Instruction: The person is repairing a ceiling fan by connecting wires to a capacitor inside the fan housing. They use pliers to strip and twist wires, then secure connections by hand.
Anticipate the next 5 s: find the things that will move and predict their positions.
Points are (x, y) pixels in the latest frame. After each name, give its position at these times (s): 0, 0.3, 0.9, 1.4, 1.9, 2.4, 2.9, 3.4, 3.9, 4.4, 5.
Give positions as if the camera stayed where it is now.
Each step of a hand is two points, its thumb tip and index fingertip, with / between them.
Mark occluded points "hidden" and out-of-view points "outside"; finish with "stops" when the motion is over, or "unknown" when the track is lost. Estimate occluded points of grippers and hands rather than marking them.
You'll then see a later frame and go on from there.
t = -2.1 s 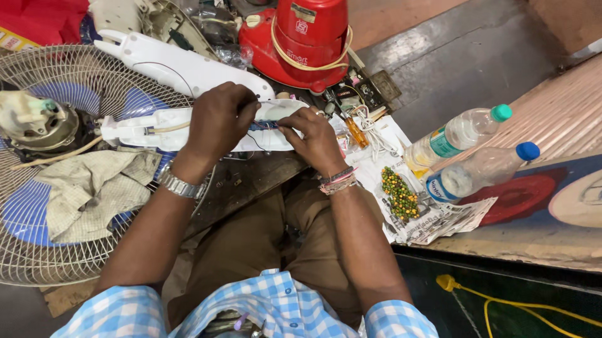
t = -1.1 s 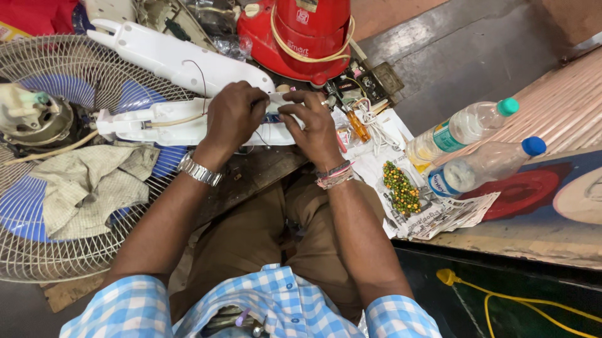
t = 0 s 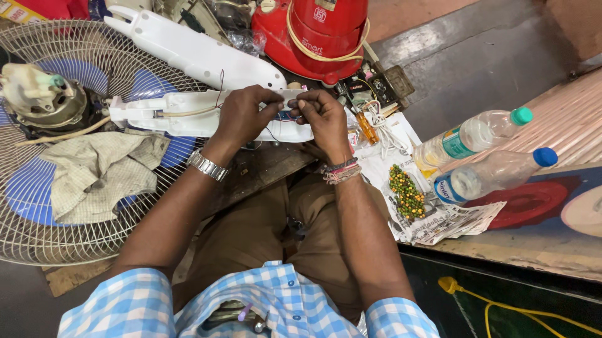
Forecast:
thin black wire: (286, 106) (285, 105) (283, 105) (284, 104) (283, 104) (282, 105) (282, 106) (279, 108) (278, 109) (272, 106) (278, 110)
left hand: (279, 105)/(279, 97) (279, 101)/(275, 101) (276, 106)/(276, 101) (276, 107)/(279, 100) (275, 105)/(276, 103) (275, 109)/(276, 104) (274, 111)/(275, 106) (274, 105)/(273, 102) (276, 110)/(276, 105) stops
right hand: (301, 103)/(298, 98) (302, 103)/(300, 98) (300, 100)/(298, 97) (298, 98)/(296, 94) (297, 98)/(296, 93) (296, 97)/(295, 93) (297, 98)/(296, 94) (285, 109)/(285, 105) (310, 84)/(315, 82) (279, 110)/(276, 100) (283, 103)/(285, 104)

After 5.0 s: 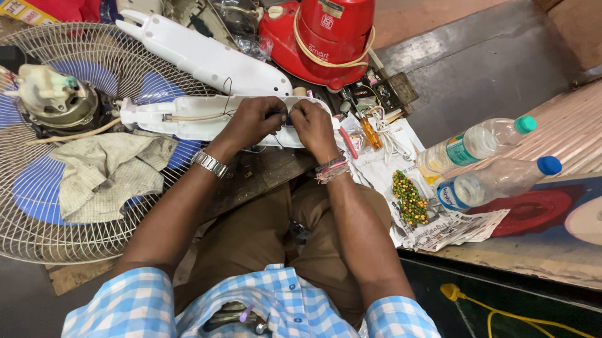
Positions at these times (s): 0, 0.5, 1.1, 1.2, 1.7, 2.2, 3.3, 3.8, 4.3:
thin black wire: (287, 115) (285, 112) (284, 106) (283, 107) (282, 108) (285, 103) (283, 110) (280, 105) (281, 103)
left hand: (284, 118)/(284, 114) (282, 112)/(284, 112) (280, 108)/(282, 107) (279, 108)/(280, 106) (278, 109)/(280, 107) (278, 102)/(279, 101) (277, 110)/(280, 107) (277, 105)/(279, 104) (275, 104)/(278, 103)
right hand: (293, 109)/(294, 110) (292, 115)/(289, 103) (290, 114)/(290, 103) (288, 112)/(289, 105) (292, 112)/(296, 103) (294, 105)/(296, 97) (287, 110)/(289, 111) (286, 108)/(286, 100) (295, 97)/(298, 96)

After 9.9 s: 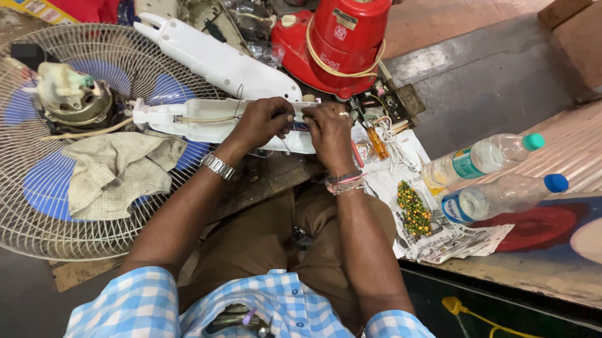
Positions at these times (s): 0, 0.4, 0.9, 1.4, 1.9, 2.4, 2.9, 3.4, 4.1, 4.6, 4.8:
thin black wire: (295, 116) (294, 117) (293, 118) (292, 118) (292, 120) (293, 120) (293, 120) (293, 121) (289, 127) (249, 112) (249, 112)
left hand: (290, 117)/(292, 117) (290, 119)/(290, 119) (290, 120)/(291, 119) (290, 120)/(291, 120) (290, 123)/(290, 123) (291, 121)/(291, 120) (293, 122)/(290, 123) (295, 122)/(291, 123) (288, 132)/(290, 121) (244, 177)/(245, 168) (210, 163)/(211, 158)
right hand: (304, 120)/(304, 112) (300, 122)/(298, 115) (298, 123)/(299, 116) (297, 124)/(298, 114) (297, 125)/(298, 117) (299, 125)/(300, 115) (298, 125)/(301, 117) (299, 126)/(301, 119) (298, 128)/(300, 119) (409, 166)/(412, 156) (407, 196)/(405, 182)

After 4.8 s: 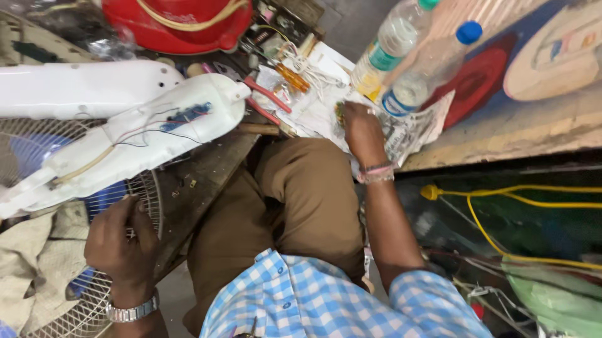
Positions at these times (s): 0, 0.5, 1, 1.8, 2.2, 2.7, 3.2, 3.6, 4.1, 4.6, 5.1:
handful of green and yellow peas: hidden (336, 104) (360, 110) (233, 218) (184, 179) hidden hidden hidden hidden hidden hidden
left hand: (137, 204)/(134, 200) (118, 203)/(111, 196) (213, 217)/(208, 203) (94, 214)/(85, 212) (87, 214)/(81, 213) (95, 196)/(84, 191) (120, 199)/(114, 196) (103, 142)/(90, 130) (115, 102)/(104, 88) (116, 95)/(117, 88) (85, 102)/(86, 107)
right hand: (349, 116)/(341, 104) (344, 116)/(337, 109) (366, 102)/(365, 95) (228, 195)/(227, 206) (205, 120)/(181, 162) (428, 295)/(345, 294) (208, 64)/(198, 49) (223, 56)/(229, 55) (238, 65)/(234, 47) (237, 69)/(233, 55) (236, 73)/(235, 68)

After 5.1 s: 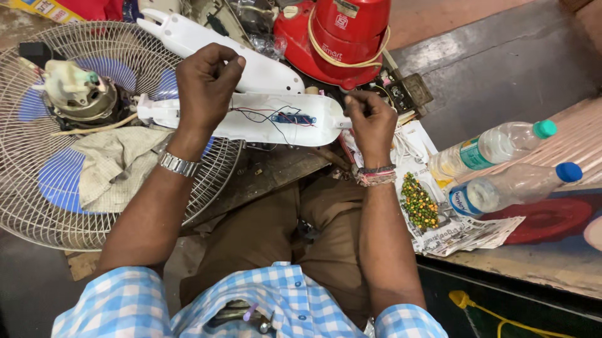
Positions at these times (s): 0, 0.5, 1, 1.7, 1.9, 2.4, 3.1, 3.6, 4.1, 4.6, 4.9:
red-handled pliers: (345, 148) (345, 148) (345, 148) (345, 148) (345, 148) (345, 148) (349, 123) (389, 103) (338, 119) (334, 125) (321, 116)
thin black wire: (263, 115) (263, 115) (263, 115) (288, 99) (287, 104) (276, 95) (279, 91) (279, 89) (277, 85) stops
left hand: (240, 58)/(237, 62) (245, 86)/(242, 69) (267, 160)/(277, 147) (290, 110)/(293, 111) (293, 127)/(293, 121) (289, 126)/(287, 121) (286, 131)/(292, 125) (291, 131)/(300, 122) (288, 129)/(297, 124) (294, 123)/(294, 117) (297, 108)/(296, 104)
right hand: (349, 99)/(350, 95) (312, 128)/(317, 129) (301, 136)/(304, 130) (306, 132)/(307, 125) (301, 131)/(304, 125) (351, 133)/(358, 127) (346, 123)/(362, 129) (386, 133)/(385, 126) (340, 132)/(329, 132) (330, 142)/(324, 134) (314, 147)/(317, 130)

